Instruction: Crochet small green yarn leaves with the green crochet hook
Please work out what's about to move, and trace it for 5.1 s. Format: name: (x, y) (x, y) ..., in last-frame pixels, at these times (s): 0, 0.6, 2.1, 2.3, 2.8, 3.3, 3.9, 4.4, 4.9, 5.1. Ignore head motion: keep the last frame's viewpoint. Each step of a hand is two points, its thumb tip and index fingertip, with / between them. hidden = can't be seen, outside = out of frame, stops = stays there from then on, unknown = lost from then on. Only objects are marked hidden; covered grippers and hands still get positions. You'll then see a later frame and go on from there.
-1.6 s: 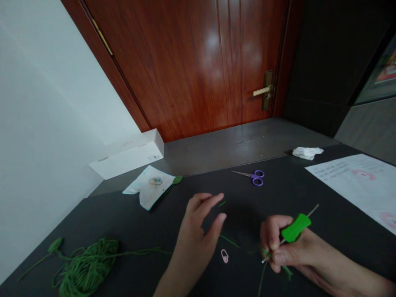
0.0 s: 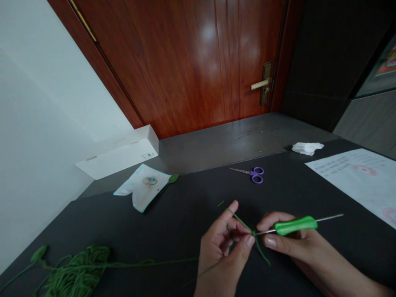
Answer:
green-handled crochet hook: (296, 225) (281, 216) (281, 220) (292, 226) (292, 226) (302, 234) (295, 223) (308, 233) stops
green yarn crochet piece on thin wire: (254, 235) (249, 232) (241, 233) (245, 233) (243, 232) (250, 239) (250, 239) (261, 246) (262, 256) (263, 258)
left hand: (250, 235)/(238, 203) (248, 234)/(232, 201) (240, 228)/(221, 195) (248, 233)/(224, 196) (246, 232)/(221, 194) (248, 237)/(228, 198) (251, 237)/(228, 198) (257, 246)/(236, 203) (235, 220)/(255, 218) (257, 251)/(257, 219)
right hand: (262, 237)/(260, 231) (264, 223)/(264, 238) (271, 220)/(254, 210) (269, 221)/(260, 231) (267, 234)/(266, 234) (269, 243)/(256, 235) (268, 246)/(262, 223) (262, 250)/(264, 245) (268, 260)/(271, 254) (268, 262)/(271, 257)

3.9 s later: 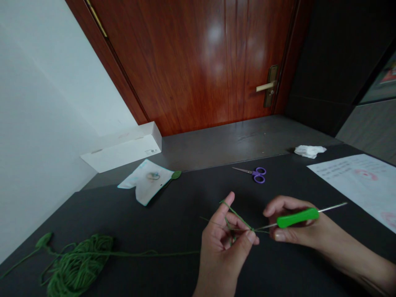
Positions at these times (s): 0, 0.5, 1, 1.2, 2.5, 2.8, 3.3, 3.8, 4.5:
green-handled crochet hook: (298, 218) (310, 227) (311, 225) (310, 225) (305, 222) (300, 219) (298, 219) (311, 228) (306, 223)
green yarn crochet piece on thin wire: (254, 231) (264, 239) (265, 247) (266, 249) (261, 235) stops
left hand: (255, 229)/(232, 193) (260, 238)/(240, 199) (240, 214)/(258, 213) (261, 241)/(261, 214) (260, 236)/(236, 198) (264, 239)/(238, 200) (268, 242)/(237, 199) stops
right hand: (271, 238)/(265, 217) (265, 241)/(267, 238) (271, 250)/(273, 246) (271, 252)/(274, 248) (263, 231)/(269, 239) (263, 229)/(267, 237) (264, 229)/(268, 234) (276, 234)/(268, 240) (276, 216)/(275, 240)

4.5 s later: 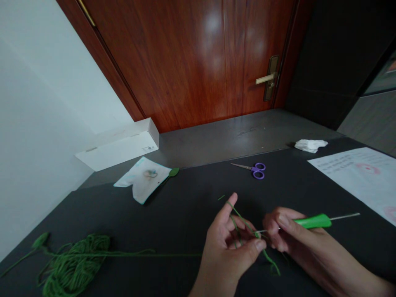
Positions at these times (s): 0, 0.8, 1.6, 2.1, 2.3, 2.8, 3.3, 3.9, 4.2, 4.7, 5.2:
green-handled crochet hook: (308, 223) (306, 227) (309, 226) (298, 225) (294, 222) (292, 224) (293, 224) (295, 222) (296, 222) (300, 218) (306, 217)
green yarn crochet piece on thin wire: (258, 237) (253, 233) (262, 243) (260, 238) (258, 235) (254, 235) (253, 235) (253, 231) (254, 233) (262, 243) (267, 248)
left hand: (265, 241)/(236, 196) (257, 234)/(226, 192) (270, 248)/(236, 199) (262, 241)/(233, 197) (259, 238)/(233, 197) (259, 238)/(232, 197) (260, 240)/(232, 199) (257, 235)/(232, 199) (258, 236)/(233, 198) (269, 247)/(240, 202) (277, 257)/(244, 206)
right hand: (276, 215)/(274, 240) (273, 218)/(271, 245) (272, 233)/(282, 244) (270, 214)/(270, 232) (269, 210)/(271, 231) (269, 211)/(271, 235) (268, 211)/(269, 234) (269, 209)/(270, 230) (270, 209)/(271, 231) (275, 202)/(277, 229) (279, 200)/(288, 233)

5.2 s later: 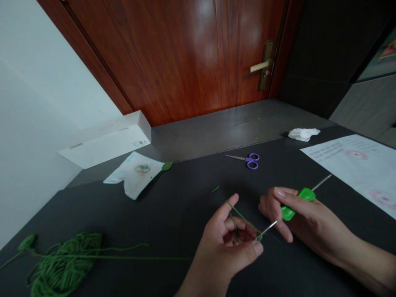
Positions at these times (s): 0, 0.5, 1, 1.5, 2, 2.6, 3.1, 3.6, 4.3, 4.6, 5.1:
green-handled crochet hook: (298, 205) (297, 205) (295, 204) (301, 203) (310, 207) (313, 208) (315, 210) (311, 208) (295, 201) (305, 204) (321, 217)
green yarn crochet piece on thin wire: (259, 237) (256, 235) (259, 238) (263, 242) (265, 244) (264, 244) (263, 243) (263, 242) (262, 240) (263, 242) (259, 238)
left hand: (269, 246)/(237, 197) (271, 247)/(240, 198) (272, 250)/(241, 199) (272, 253)/(242, 203) (273, 255)/(245, 207) (272, 255)/(244, 207) (272, 255)/(244, 206) (272, 252)/(244, 206) (272, 252)/(245, 204) (273, 255)/(245, 205) (269, 247)/(241, 203)
right hand: (272, 189)/(280, 222) (271, 189)/(277, 221) (270, 188)/(278, 220) (270, 187)/(283, 221) (278, 192)/(291, 230) (279, 194)/(291, 234) (282, 197)/(296, 238) (277, 194)/(288, 230) (269, 188)/(279, 218) (273, 191)/(287, 225) (283, 204)/(295, 244)

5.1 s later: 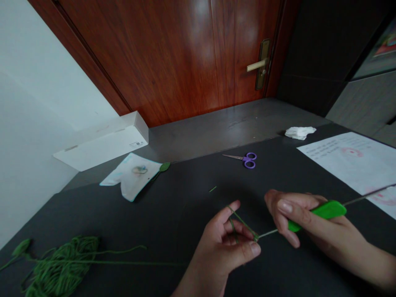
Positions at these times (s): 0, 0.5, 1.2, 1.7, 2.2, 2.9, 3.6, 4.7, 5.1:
green-handled crochet hook: (316, 216) (324, 270) (278, 255) (283, 257) (288, 259) (286, 208) (295, 218) (302, 219) (311, 231)
green yarn crochet piece on thin wire: (256, 238) (244, 227) (242, 227) (249, 229) (254, 240) (249, 231) (242, 225) (244, 222) (245, 227)
left hand: (265, 247)/(239, 203) (249, 228)/(225, 194) (246, 231)/(215, 191) (251, 242)/(228, 200) (261, 254)/(229, 195) (255, 239)/(230, 190) (247, 225)/(218, 185) (239, 217)/(218, 188) (240, 223)/(219, 188)
right hand: (279, 203)/(290, 244) (291, 259)/(274, 265) (288, 277)/(267, 270) unknown

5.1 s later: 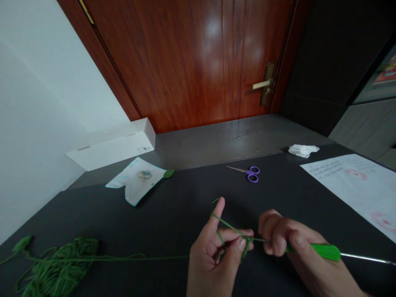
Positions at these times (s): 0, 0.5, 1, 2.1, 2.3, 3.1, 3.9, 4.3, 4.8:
green-handled crochet hook: (312, 250) (272, 258) (273, 263) (300, 236) (300, 237) (316, 284) (281, 264) (265, 261) (286, 277)
green yarn crochet piece on thin wire: (248, 241) (255, 250) (256, 252) (248, 241) (248, 243) (250, 245) (251, 248) (254, 251) (257, 268)
left hand: (243, 236)/(223, 200) (243, 246)/(253, 234) unknown
right hand: (296, 236)/(279, 259) outside/(278, 293) outside (281, 215)/(273, 248) (279, 217)/(272, 249) (292, 277)/(276, 282) outside/(279, 293) (264, 275)/(265, 283) outside

